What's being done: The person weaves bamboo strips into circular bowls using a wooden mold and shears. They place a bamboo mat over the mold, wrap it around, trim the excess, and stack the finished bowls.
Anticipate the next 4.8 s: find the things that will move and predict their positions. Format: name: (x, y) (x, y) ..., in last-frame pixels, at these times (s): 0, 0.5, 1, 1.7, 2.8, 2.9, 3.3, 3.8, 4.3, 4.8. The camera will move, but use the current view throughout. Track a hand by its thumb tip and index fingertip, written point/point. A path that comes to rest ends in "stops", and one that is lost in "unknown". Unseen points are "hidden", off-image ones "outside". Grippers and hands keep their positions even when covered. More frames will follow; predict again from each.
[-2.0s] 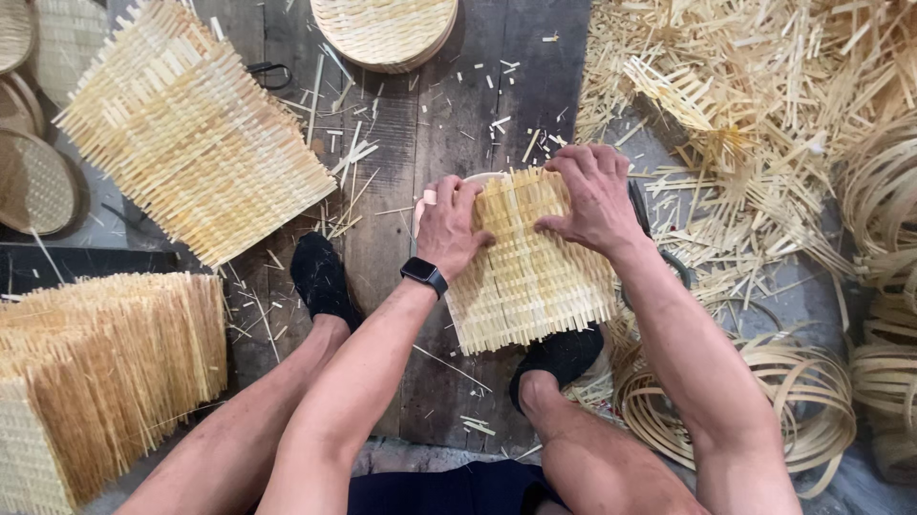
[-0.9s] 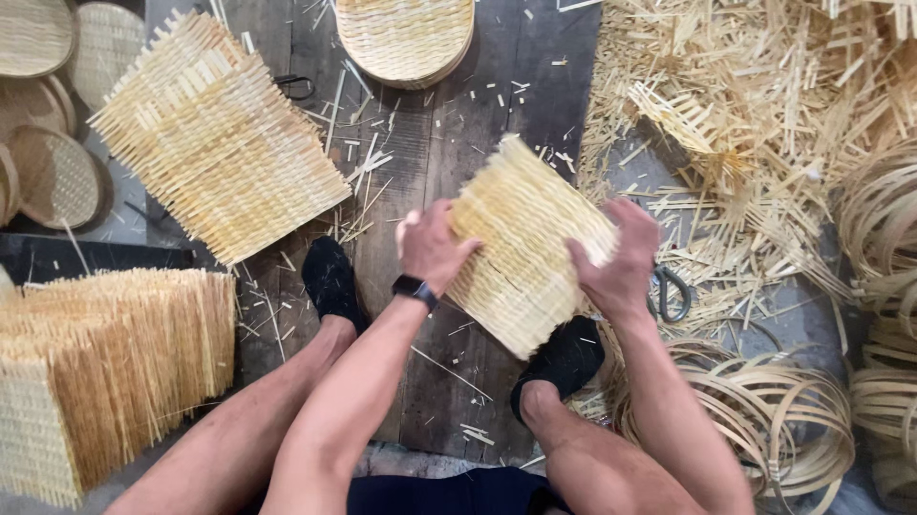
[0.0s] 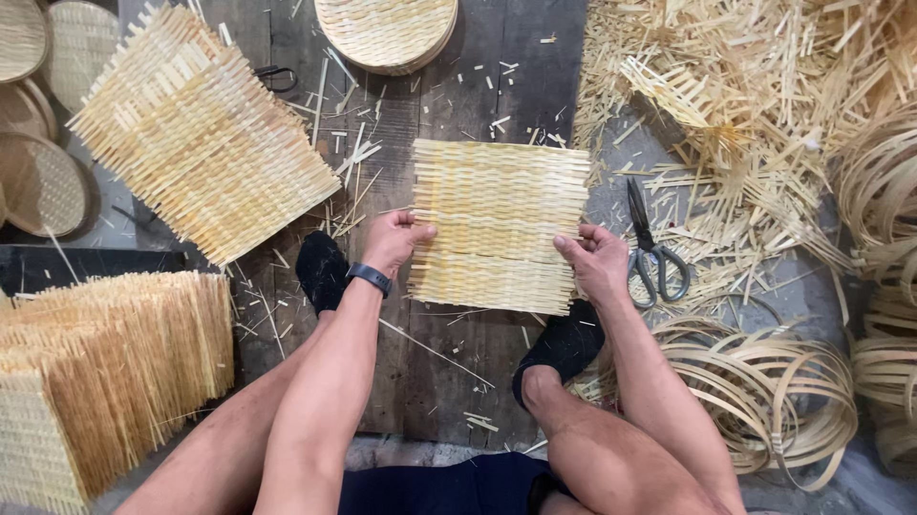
woven bamboo mat (shaped into a bowl): (497, 226) (496, 221) (484, 213) (469, 207) (504, 222) stops
thin bamboo hoop: hidden hidden hidden hidden (543, 289) (532, 306) (516, 300) (496, 227) stops
left hand: (433, 229)/(424, 221) (488, 300)/(475, 312) (483, 299)/(483, 300) (477, 285)/(482, 283) (417, 237)/(438, 262) (419, 244)/(436, 270) (418, 234)/(424, 259) (425, 222)/(420, 214) stops
right hand: (559, 238)/(568, 229) (557, 233)/(574, 223) (558, 232)/(576, 223) (730, 443)/(800, 429) (703, 240)/(652, 264) (652, 238)/(618, 274) (603, 229)/(618, 278) (569, 222)/(580, 212) (558, 226)/(571, 216) (561, 226)/(571, 217)

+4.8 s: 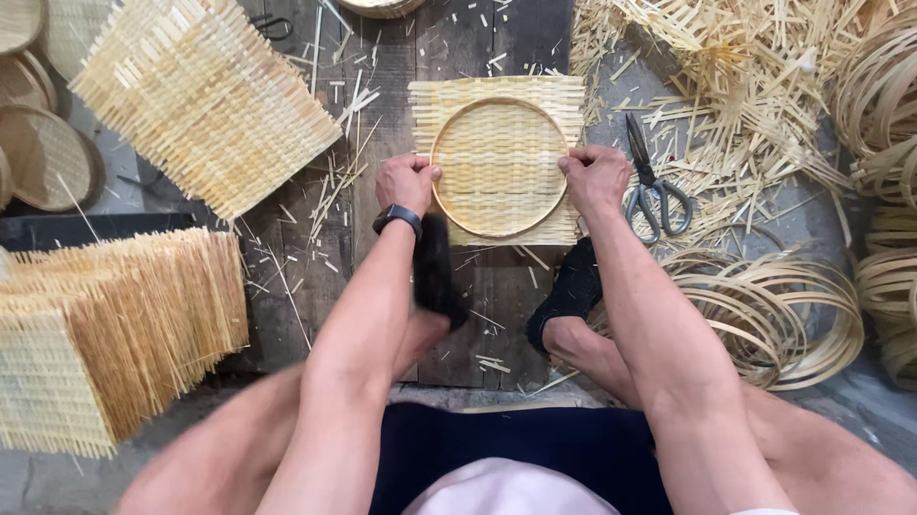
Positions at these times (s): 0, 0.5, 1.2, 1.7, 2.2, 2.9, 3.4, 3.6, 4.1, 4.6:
woven bamboo mat (shaped into a bowl): (497, 163) (497, 163) (513, 152) (512, 163) (513, 163) (498, 183) (487, 188) (490, 189) (486, 194) (492, 199)
thin bamboo hoop: (499, 167) (502, 180) (507, 168) (506, 166) (506, 166) (498, 164) (489, 170) (492, 170) (486, 181) (489, 184)
left hand: (435, 170)/(428, 163) (437, 177)/(435, 176) (493, 105)/(492, 105) (494, 100)/(487, 103) (493, 106)/(488, 109) (494, 95)/(490, 102) (492, 103)/(470, 108) (453, 110)/(439, 94) (433, 147)/(431, 152) (431, 158)/(430, 166)
right hand: (565, 159)/(574, 151) (565, 177)/(576, 168) (458, 232)/(462, 168) (475, 239)/(467, 184) (463, 236)/(463, 182) (520, 104)/(518, 102) (502, 83)/(493, 91) (465, 106)/(481, 111) (457, 119)/(487, 130) (426, 137)/(451, 137)

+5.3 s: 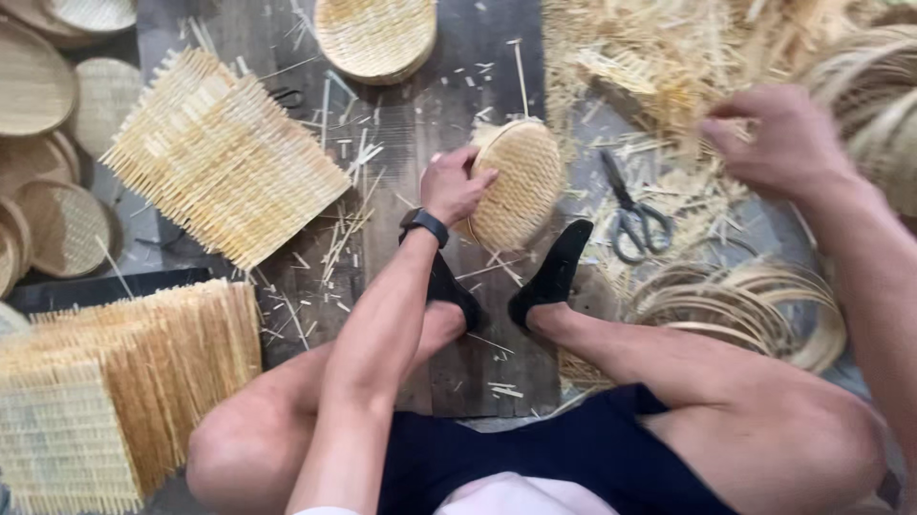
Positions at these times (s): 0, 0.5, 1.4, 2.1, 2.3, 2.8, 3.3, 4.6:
woven bamboo mat (shaped into a bowl): (516, 186) (520, 217) (525, 172) (540, 197) (538, 196) (523, 189) stops
round wooden mold: hidden (524, 223) (527, 183) (542, 208) (540, 207) (526, 192) stops
large metal shears: (630, 209) (630, 209) (630, 209) (650, 218) (650, 218) (593, 212) (595, 205) (609, 212)
left hand: (490, 179)/(484, 164) (487, 269)/(494, 255) (423, 170)/(421, 162) (530, 241)/(560, 174) (529, 238)/(557, 179) (531, 223)/(523, 172) (529, 227)/(527, 180) (560, 223)/(536, 187)
right hand: (701, 126)/(708, 119) (559, 254)/(582, 194) (516, 227)/(540, 160) (645, 261)/(672, 242) (647, 260)/(654, 246) (587, 231)/(620, 224) (598, 219)/(627, 219) (612, 224)/(637, 221)

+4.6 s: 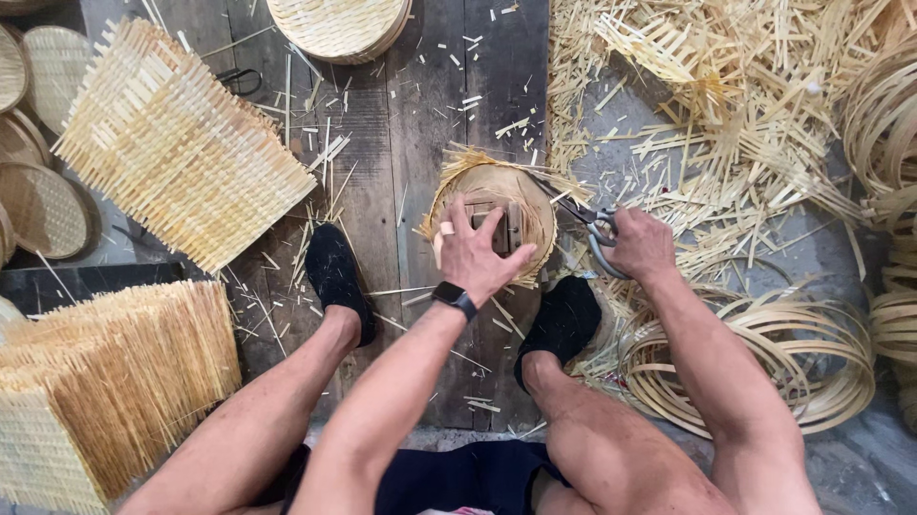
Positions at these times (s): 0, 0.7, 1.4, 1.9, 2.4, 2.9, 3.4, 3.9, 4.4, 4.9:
large metal shears: (590, 220) (601, 217) (592, 208) (619, 245) (582, 221) (585, 210) (580, 212) (580, 208) stops
left hand: (528, 251)/(500, 210) (519, 250)/(457, 193) (509, 264)/(482, 190) (507, 266)/(486, 191) (498, 278)/(502, 199) (497, 263)/(515, 204) (500, 258)/(458, 194) (485, 256)/(484, 201) (521, 244)/(439, 204) (511, 263)/(468, 190)
right hand: (595, 234)/(622, 228) (606, 225)/(635, 215) (590, 225)/(627, 212) (617, 265)/(649, 253) (602, 229)/(621, 232) (598, 217)/(622, 217) (591, 218)/(616, 219) (593, 212)/(620, 206) (579, 219)/(615, 207) (584, 218)/(613, 207)

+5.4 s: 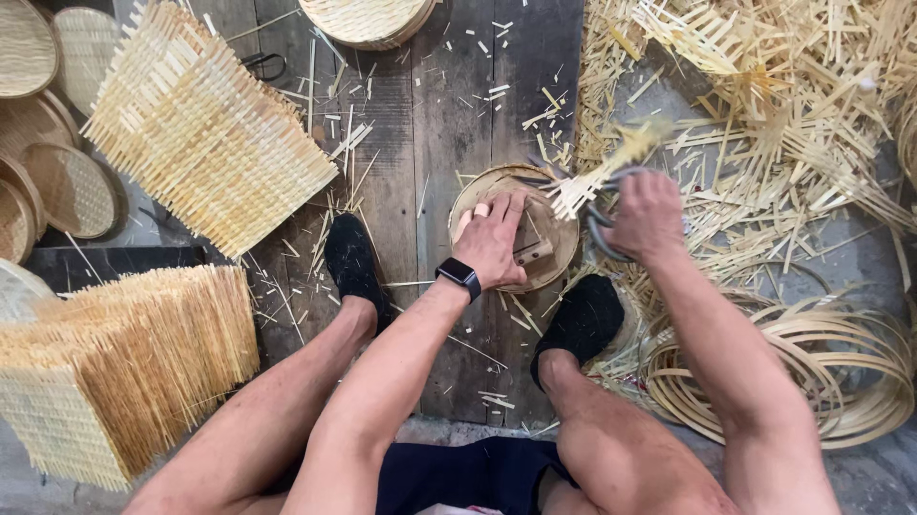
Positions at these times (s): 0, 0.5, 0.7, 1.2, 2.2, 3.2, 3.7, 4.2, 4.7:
round wooden mold: (516, 229) (515, 227) (512, 228) (511, 230) (518, 237) (521, 241) (519, 253) (526, 220) (521, 229)
large metal shears: (593, 197) (600, 207) (603, 208) (607, 206) (680, 160) (684, 172) stops
left hand: (517, 273)/(516, 188) (548, 248)/(486, 186) (553, 251)/(482, 185) (528, 268)/(507, 182) (519, 226)/(501, 177) (521, 175)/(520, 168) (470, 222)/(464, 214) (465, 244)/(479, 251) (484, 262)/(491, 269)
right hand: (597, 208)/(634, 196) (602, 228)/(637, 213) (619, 216)/(641, 216) (621, 209)/(647, 209) (666, 213)/(731, 179) (572, 219)/(577, 218) (573, 257)/(572, 257) (570, 267)/(564, 265) (555, 267)/(553, 278)

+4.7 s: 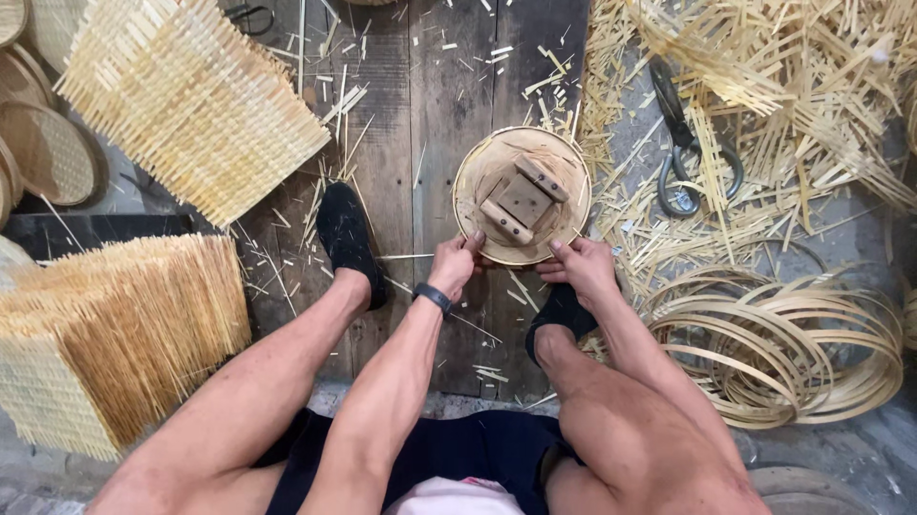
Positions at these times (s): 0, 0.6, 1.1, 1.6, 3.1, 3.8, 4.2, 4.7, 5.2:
woven bamboo mat (shaped into a bowl): (521, 196) (509, 190) (565, 127) (584, 109) (490, 167) (499, 123) outside outside outside
round wooden mold: (521, 199) (517, 191) (563, 172) (569, 153) (517, 251) (520, 206) stops
thin bamboo hoop: (521, 196) (509, 190) (565, 127) (584, 109) (490, 167) (499, 123) outside outside outside
left hand: (481, 235)/(488, 242) (473, 237)/(473, 247) (530, 161)/(528, 140) (544, 107)/(540, 113) (423, 99)/(440, 132) (479, 215)/(497, 192) (356, 10)/outside (359, 1)/outside outside
right hand: (554, 239)/(552, 252) (567, 229)/(598, 210) (565, 176)/(558, 151) (569, 162)/(559, 147) (559, 216)/(547, 217) (570, 254)/(569, 251) stops

